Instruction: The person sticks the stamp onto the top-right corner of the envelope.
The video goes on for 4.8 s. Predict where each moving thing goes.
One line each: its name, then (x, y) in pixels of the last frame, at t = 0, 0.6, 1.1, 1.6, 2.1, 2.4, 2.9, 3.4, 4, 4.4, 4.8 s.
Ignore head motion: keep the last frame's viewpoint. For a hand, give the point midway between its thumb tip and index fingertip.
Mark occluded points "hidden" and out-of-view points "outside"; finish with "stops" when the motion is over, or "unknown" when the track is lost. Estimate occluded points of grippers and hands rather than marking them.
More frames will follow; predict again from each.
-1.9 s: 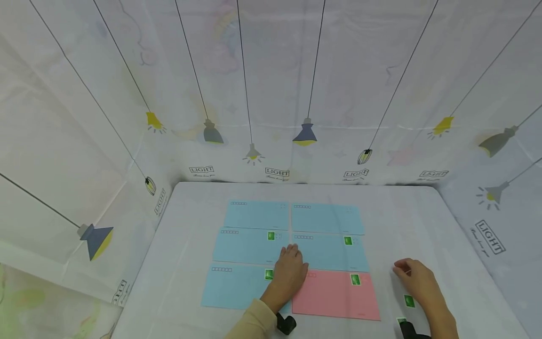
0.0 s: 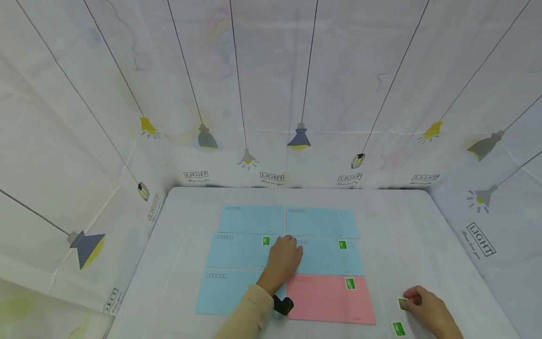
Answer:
green postage stamp: (403, 304) (403, 304) (395, 275) (371, 242) (348, 219) (339, 214) stops
left hand: (303, 244) (303, 228) (301, 231) stops
right hand: (405, 298) (405, 297) (401, 268) (378, 239) (355, 219) (347, 214) (345, 212) (345, 212) (344, 213) (345, 211) (360, 211)

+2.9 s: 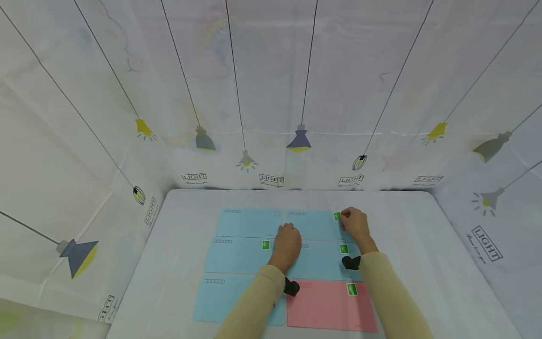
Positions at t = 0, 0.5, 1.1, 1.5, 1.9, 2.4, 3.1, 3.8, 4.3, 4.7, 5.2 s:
left hand: (302, 234) (302, 234) (301, 234) (302, 234) (300, 234) (299, 235) (289, 220) (236, 223) (230, 228) stops
right hand: (346, 214) (346, 215) (345, 215) (347, 214) (362, 214) (390, 239) (408, 286) (405, 312) (400, 325) stops

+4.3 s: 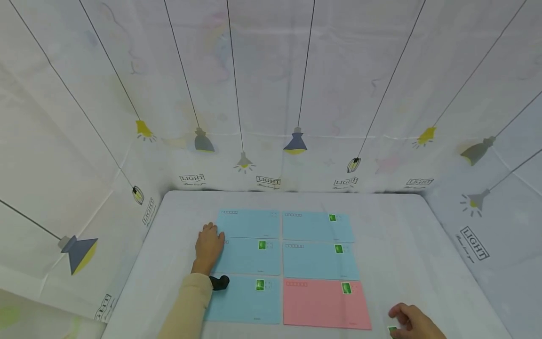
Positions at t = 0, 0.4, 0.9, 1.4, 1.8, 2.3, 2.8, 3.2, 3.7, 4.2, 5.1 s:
green postage stamp: (394, 332) (393, 331) (394, 332) (396, 329) (391, 303) (353, 254) (318, 230) (296, 220) (279, 214) (270, 216) (267, 215)
right hand: (393, 322) (395, 325) (396, 324) (397, 321) (393, 294) (358, 249) (323, 226) (302, 216) (286, 209) (278, 211) (275, 211)

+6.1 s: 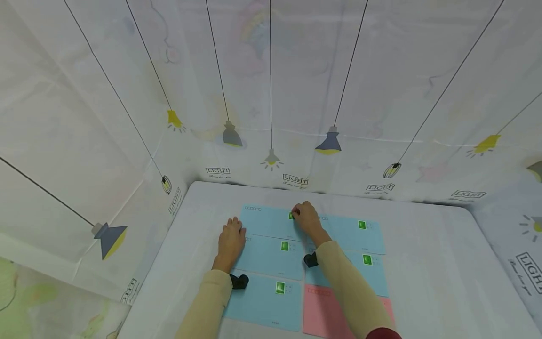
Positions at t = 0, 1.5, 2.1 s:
right hand: (299, 212) (301, 210) (316, 218)

